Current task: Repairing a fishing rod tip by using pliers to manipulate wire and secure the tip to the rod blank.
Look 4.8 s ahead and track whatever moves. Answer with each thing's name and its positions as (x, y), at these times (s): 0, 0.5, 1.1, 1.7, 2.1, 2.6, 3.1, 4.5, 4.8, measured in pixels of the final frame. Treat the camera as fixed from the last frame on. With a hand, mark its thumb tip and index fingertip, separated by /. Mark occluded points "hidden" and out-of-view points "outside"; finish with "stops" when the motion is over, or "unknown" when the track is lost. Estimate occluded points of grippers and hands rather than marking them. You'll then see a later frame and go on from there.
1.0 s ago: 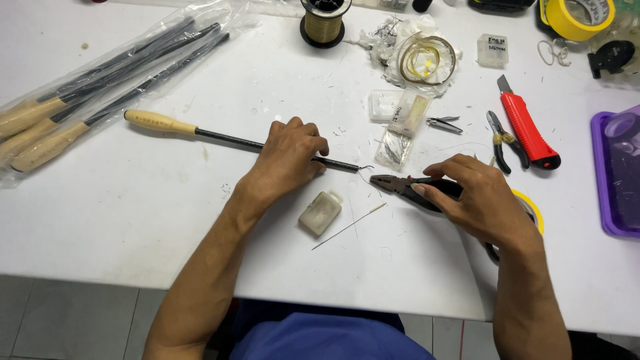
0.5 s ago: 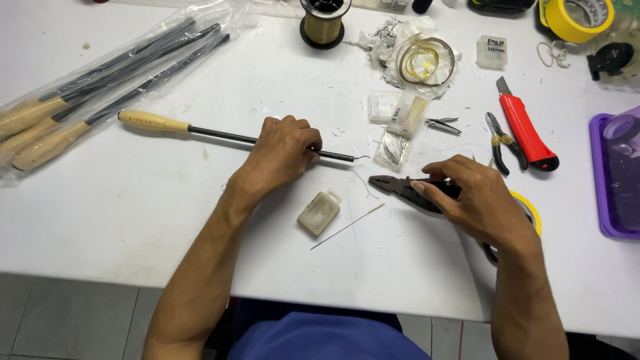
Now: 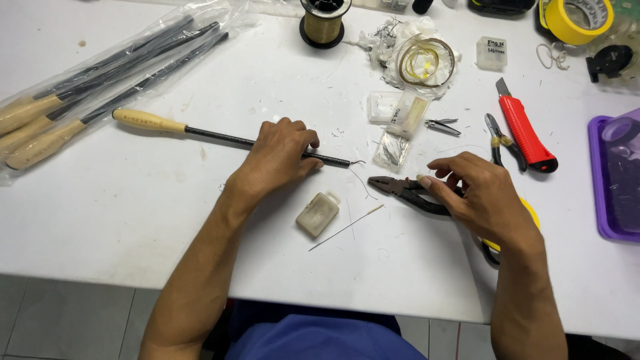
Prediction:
long thin needle: (346, 227) (346, 227) (346, 227) (346, 227) (346, 227) hidden hidden (388, 200) (388, 200)
thin strand of fishing line: (445, 151) (460, 144) (480, 138) (473, 140) (463, 144) hidden hidden hidden hidden
left hand: (317, 164)/(313, 149) (327, 155)/(317, 141) (334, 159)/(322, 148) (340, 160)/(330, 152) (347, 163)/(336, 156) (372, 220)/(371, 209) (359, 221)/(368, 212) (385, 200)/(377, 203) (387, 201)/(380, 201)
right hand: (425, 182)/(432, 172) (470, 137)/(469, 150) (498, 124)/(493, 136) (484, 127)/(483, 142) (470, 132)/(471, 149) (407, 160)/(411, 150) (404, 167)/(407, 166) (409, 146)/(409, 149) (409, 144)/(411, 143)

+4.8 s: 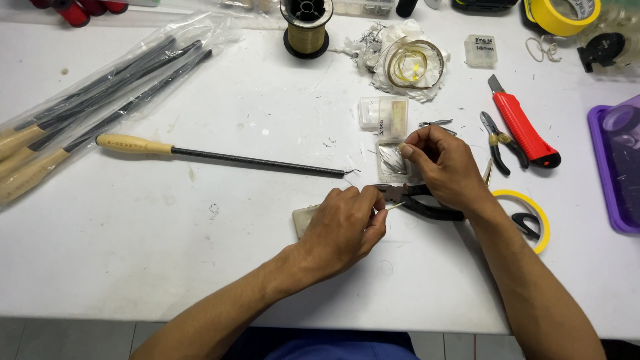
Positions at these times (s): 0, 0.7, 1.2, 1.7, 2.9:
long thin needle: (386, 209) (376, 195) (379, 183) (389, 187) (384, 184)
thin strand of fishing line: hidden (400, 148) (407, 166) (398, 182) (419, 175)
left hand: (385, 210)/(378, 211) (375, 197)/(377, 189) (377, 185)/(385, 179) (381, 192)/(394, 177) (376, 191)/(391, 174)
right hand: (404, 149)/(406, 147) (404, 141)/(405, 139) (411, 173)/(419, 162) (401, 188)/(412, 183) (429, 182)/(426, 177)

